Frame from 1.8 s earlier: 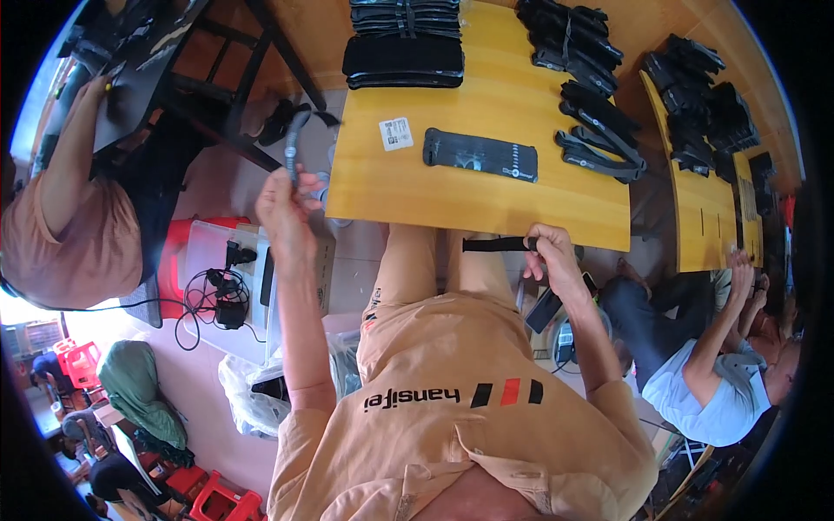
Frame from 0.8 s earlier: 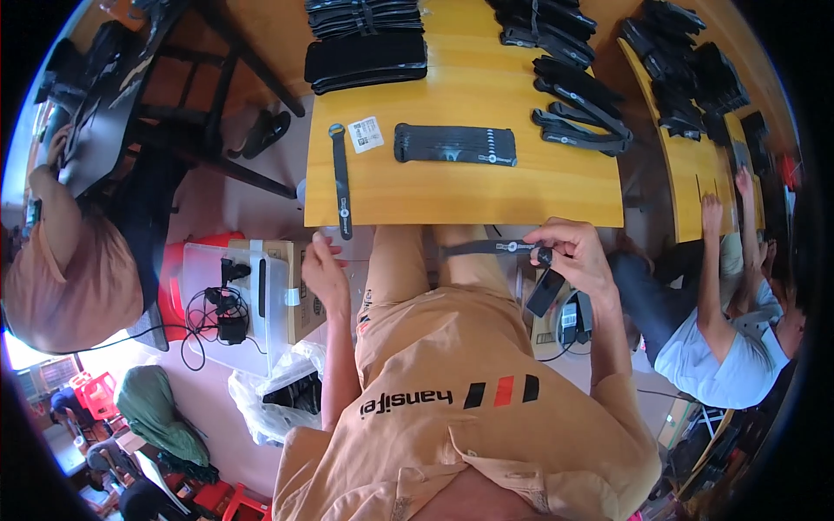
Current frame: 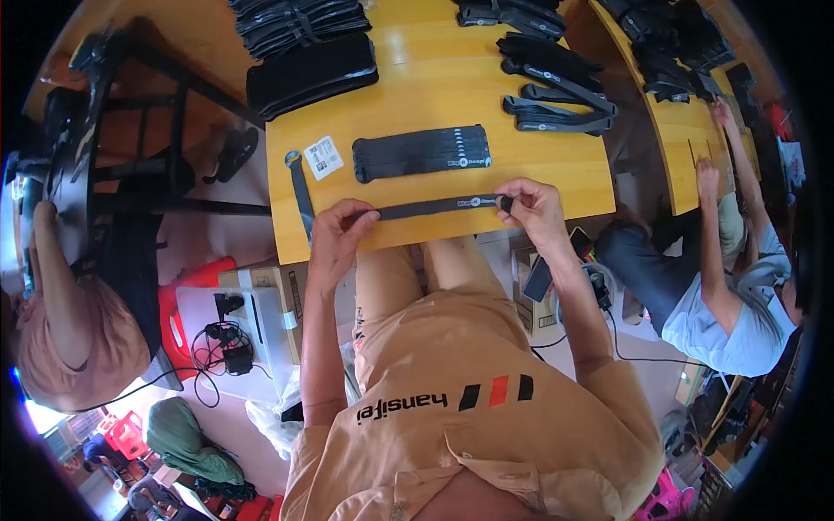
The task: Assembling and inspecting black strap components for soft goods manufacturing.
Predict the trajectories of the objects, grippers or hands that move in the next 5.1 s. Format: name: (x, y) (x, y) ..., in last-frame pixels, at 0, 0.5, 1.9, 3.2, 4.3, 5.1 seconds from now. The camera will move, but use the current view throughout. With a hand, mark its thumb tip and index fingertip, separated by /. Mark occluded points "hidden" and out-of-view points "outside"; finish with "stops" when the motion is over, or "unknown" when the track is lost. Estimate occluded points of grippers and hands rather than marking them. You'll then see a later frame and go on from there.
black strap with white logo: (430, 207) (427, 178) (427, 175) (427, 174) hidden hidden
left hand: (376, 216)/(375, 215) (366, 181)/(363, 182) (365, 181)/(360, 182) (367, 176)/(359, 179) (361, 153)/(342, 135) (413, 142)/(381, 112)
right hand: (507, 203)/(495, 194) (495, 174)/(488, 166) (495, 174)/(495, 165) (494, 168)/(494, 164) (501, 149)/(496, 135) (444, 148)/(440, 110)

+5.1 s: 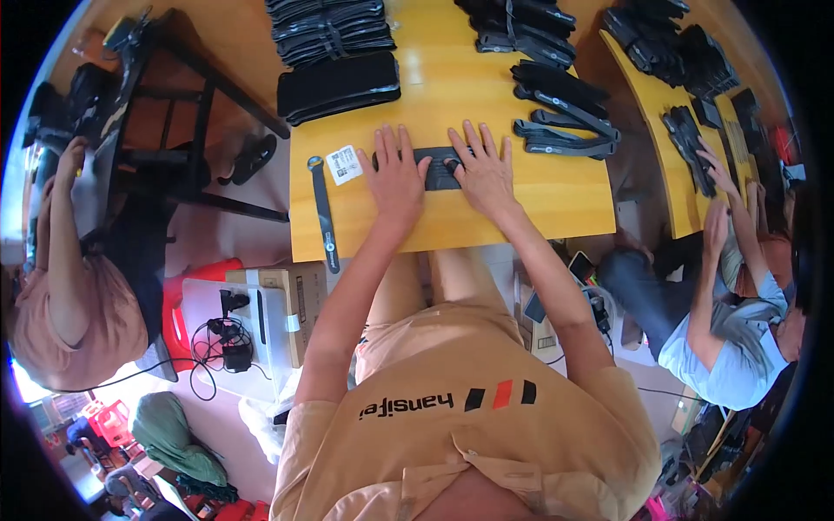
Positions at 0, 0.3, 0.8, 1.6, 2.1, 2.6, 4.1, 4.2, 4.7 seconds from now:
black strap with white logo: (323, 212) (323, 212) (323, 213) (395, 248) (437, 201) stops
left hand: (426, 157)/(398, 127) (442, 171)/(411, 136) (313, 170)/(304, 145) (346, 244)/(344, 235) (379, 205)/(378, 202) (378, 194)/(377, 193) stops
right hand: (455, 165)/(454, 129) (437, 174)/(431, 138) (464, 161)/(463, 140) (467, 260)/(447, 256) (499, 201)/(492, 194) (498, 195)/(497, 190) unknown

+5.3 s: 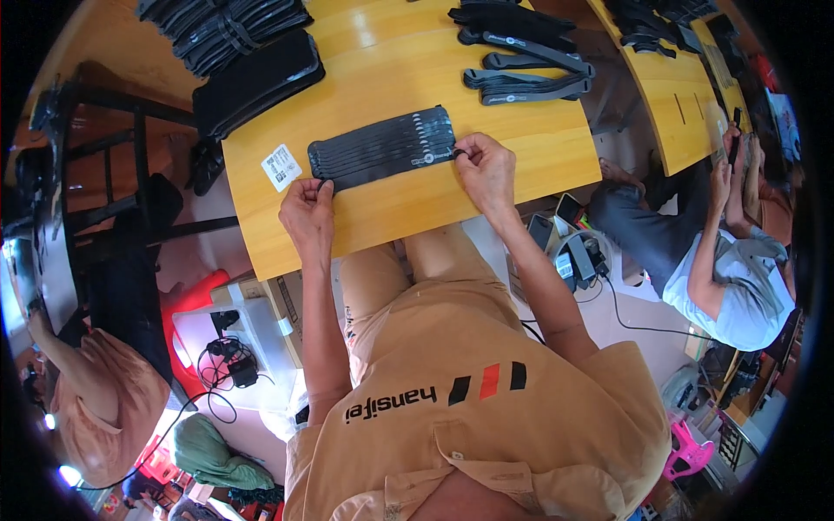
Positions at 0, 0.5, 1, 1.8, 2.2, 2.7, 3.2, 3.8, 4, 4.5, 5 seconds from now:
panel of overlapping black straps: (382, 147) (382, 147) (382, 147) (382, 147) (382, 147) (382, 147) (385, 143) (393, 143) (414, 169) (330, 219) (354, 218)
left hand: (327, 182)/(321, 187) (323, 176)/(314, 184) (288, 169)/(270, 163) (384, 146)/(360, 116) (348, 156)/(315, 126) (318, 155)/(290, 139) (320, 126)/(305, 150) (333, 119)/(326, 142) (374, 157)/(363, 180) (233, 246)/(249, 266) (261, 243)/(289, 230)
right hand: (463, 153)/(459, 147) (461, 148)/(459, 142) (471, 132)/(467, 119) (414, 144)/(405, 104) (417, 139)/(416, 97) (468, 137)/(458, 111) (493, 133)/(481, 119) (488, 132)/(477, 120) (492, 133)/(481, 119) (490, 122)/(473, 115) (429, 134)/(409, 166)

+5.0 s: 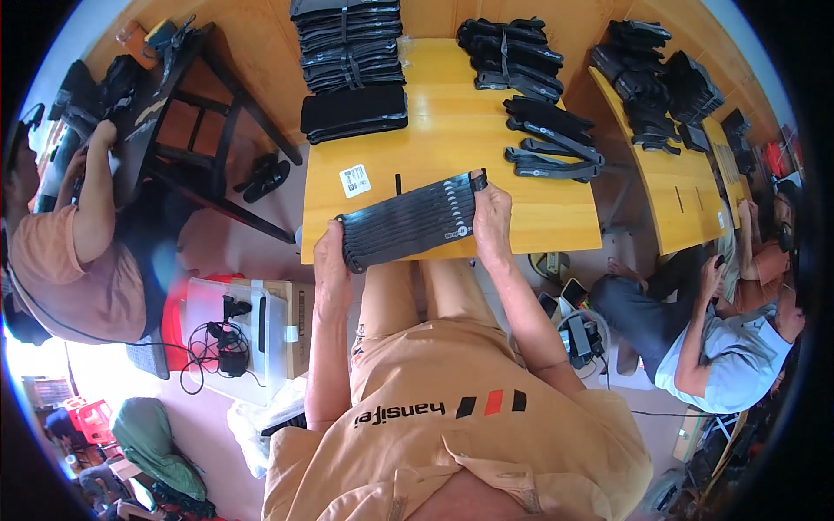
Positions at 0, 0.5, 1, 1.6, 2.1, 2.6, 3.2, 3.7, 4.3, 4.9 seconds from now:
panel of overlapping black straps: (409, 223) (410, 228) (405, 208) (360, 115) (354, 103) (356, 111) (356, 106) (365, 77) (335, 136) (353, 94)
left hand: (332, 217)/(356, 218) (332, 216)/(365, 220) (344, 217)/(354, 223) (308, 120)/(308, 131) (307, 105)/(303, 109) (311, 112)/(302, 112) (307, 106)/(299, 102) (341, 50)/(343, 38) (349, 78)/(342, 58) (303, 101)/(306, 104)
right hand: (478, 174)/(458, 197) (484, 179)/(466, 194) (470, 177)/(457, 187) (410, 99)/(413, 111) (401, 89)/(408, 93) (401, 96)/(411, 94) (405, 99)/(414, 86) (398, 55)/(387, 10) (365, 96)/(362, 96) (401, 83)/(401, 89)

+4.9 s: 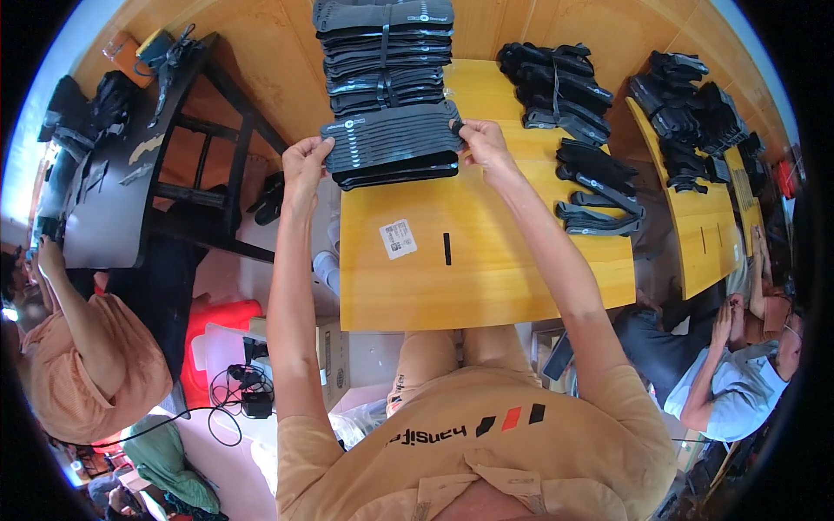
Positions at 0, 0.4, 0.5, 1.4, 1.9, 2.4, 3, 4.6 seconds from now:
left hand: (331, 139)/(334, 143) (336, 139)/(326, 133) (338, 144)/(328, 136) (382, 146)/(370, 121) (380, 151)/(368, 128) (402, 154)/(394, 119) unknown
right hand: (447, 123)/(445, 128) (448, 136)/(453, 122) (448, 138)/(453, 123) (417, 158)/(410, 127) (418, 163)/(411, 131) (574, 204)/(572, 189) (654, 226)/(652, 218) (587, 137)/(584, 126)

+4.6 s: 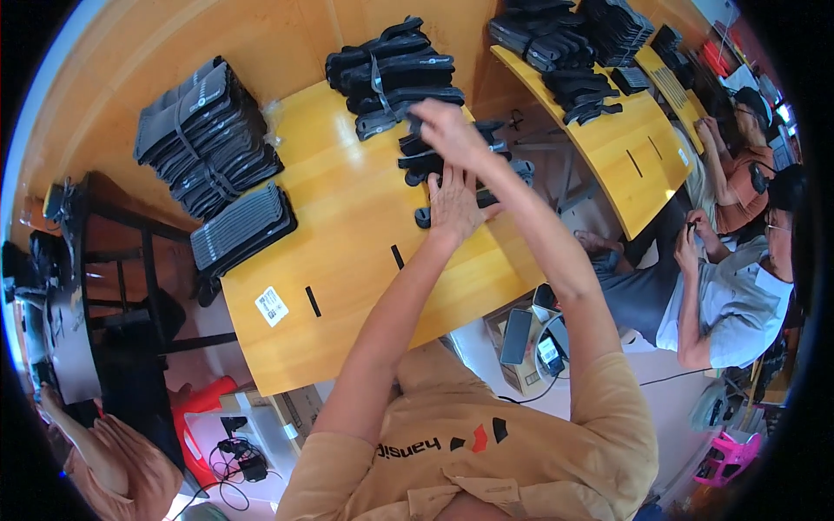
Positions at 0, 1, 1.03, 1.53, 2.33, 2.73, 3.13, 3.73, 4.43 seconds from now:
bundle of black straps: (420, 130) (307, 386) (305, 390) (281, 386) (295, 368) (288, 369) (289, 356) (289, 361) (288, 368)
left hand: (497, 208)/(471, 158) (359, 377)/(357, 347) (342, 380)/(341, 352) (304, 391)/(315, 377) (355, 380)/(342, 363) (349, 380)/(346, 364) (348, 375)/(347, 361) (346, 380)/(345, 370) (349, 379)/(346, 369)
right hand: (420, 123)/(413, 112) (349, 347)/(337, 321) (345, 363)/(333, 337) (362, 401)/(343, 391) (367, 378)/(364, 368) (372, 373)/(363, 365) (378, 370)/(364, 365) (379, 382)/(365, 380) (373, 382)/(363, 374)

